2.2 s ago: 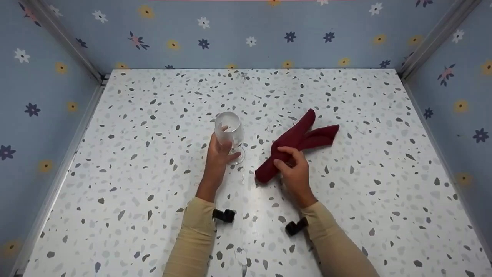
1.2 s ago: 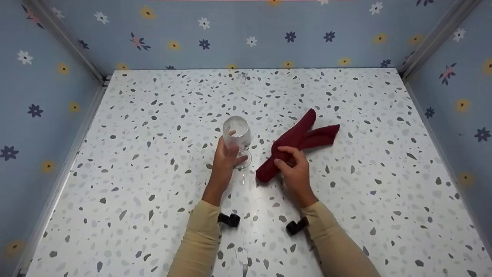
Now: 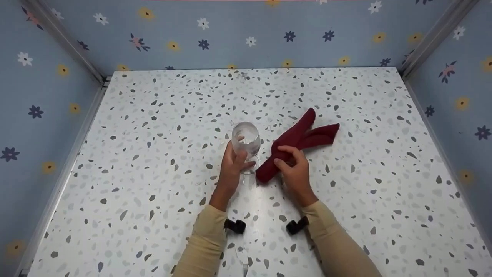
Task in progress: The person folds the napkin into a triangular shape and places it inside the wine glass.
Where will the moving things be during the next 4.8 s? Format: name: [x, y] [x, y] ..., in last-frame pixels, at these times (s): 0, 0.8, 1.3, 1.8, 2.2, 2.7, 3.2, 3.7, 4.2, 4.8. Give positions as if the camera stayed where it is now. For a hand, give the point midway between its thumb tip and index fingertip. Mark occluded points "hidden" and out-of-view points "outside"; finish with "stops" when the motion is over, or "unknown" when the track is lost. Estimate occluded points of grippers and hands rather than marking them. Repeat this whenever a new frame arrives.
dark red cloth napkin: [292, 142] [296, 141] [307, 135] [315, 123] [322, 118] [313, 112] [301, 109] [297, 104] [296, 97] [287, 99]
right hand: [271, 150] [276, 149] [289, 140] [299, 125] [306, 120] [294, 115] [280, 112] [270, 110] [258, 108] [249, 113]

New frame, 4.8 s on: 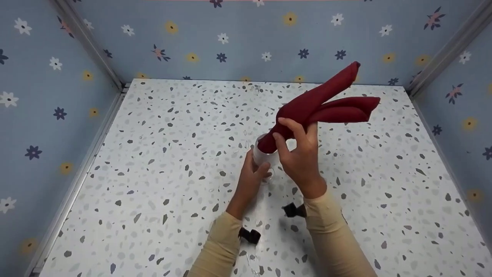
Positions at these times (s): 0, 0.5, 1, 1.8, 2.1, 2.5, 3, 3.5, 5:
dark red cloth napkin: [307, 112] [306, 112] [305, 114] [297, 117] [296, 117] [290, 120] [287, 122] [285, 126] [281, 130]
right hand: [270, 123] [271, 125] [271, 128] [264, 134] [265, 134] [262, 139] [261, 140] [266, 134] [271, 141]

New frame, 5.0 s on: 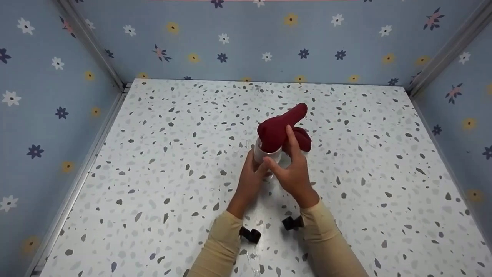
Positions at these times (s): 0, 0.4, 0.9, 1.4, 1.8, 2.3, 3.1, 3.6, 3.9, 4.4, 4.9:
clear wine glass: [267, 155] [268, 155] [272, 152] [277, 150] stops
dark red cloth napkin: [281, 129] [283, 130] [287, 130] [293, 129] stops
left hand: [260, 148] [260, 148] [261, 151] [262, 155] [260, 153] [264, 156] [267, 159] [263, 157] [261, 156] [254, 149] [257, 136]
right hand: [271, 140] [273, 141] [278, 139] [282, 137] stops

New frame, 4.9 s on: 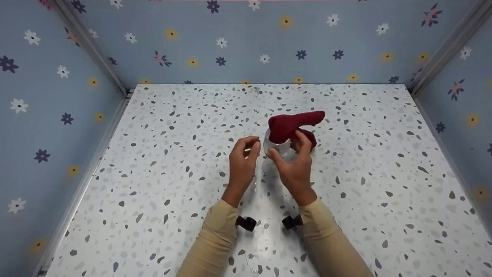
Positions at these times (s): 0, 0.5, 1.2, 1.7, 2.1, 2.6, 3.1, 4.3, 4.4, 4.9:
dark red cloth napkin: [290, 126] [290, 126] [291, 125] [293, 125] [295, 124] [294, 123] [292, 122] [285, 125] [284, 126] [275, 128]
left hand: [253, 137] [268, 125] [283, 119] [288, 119] [287, 115] [282, 112] [279, 112] [272, 110] [271, 109] [262, 110]

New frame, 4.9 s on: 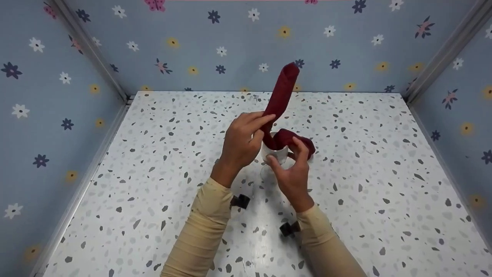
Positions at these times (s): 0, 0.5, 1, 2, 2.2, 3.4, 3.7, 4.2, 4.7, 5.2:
left hand: [261, 117] [257, 117] [256, 121] [252, 124] [251, 124] [245, 126] [245, 129] [247, 132] [249, 136] [245, 145]

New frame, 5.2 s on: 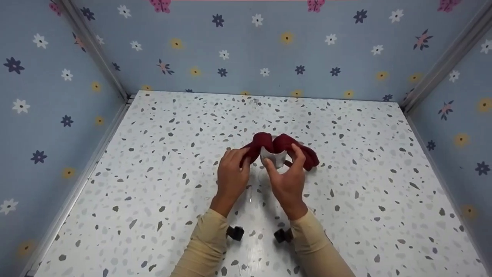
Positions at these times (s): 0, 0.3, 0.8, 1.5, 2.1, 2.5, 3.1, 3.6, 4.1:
left hand: [245, 149] [244, 150] [241, 148] [238, 152] [241, 162] [258, 161] [263, 151] stops

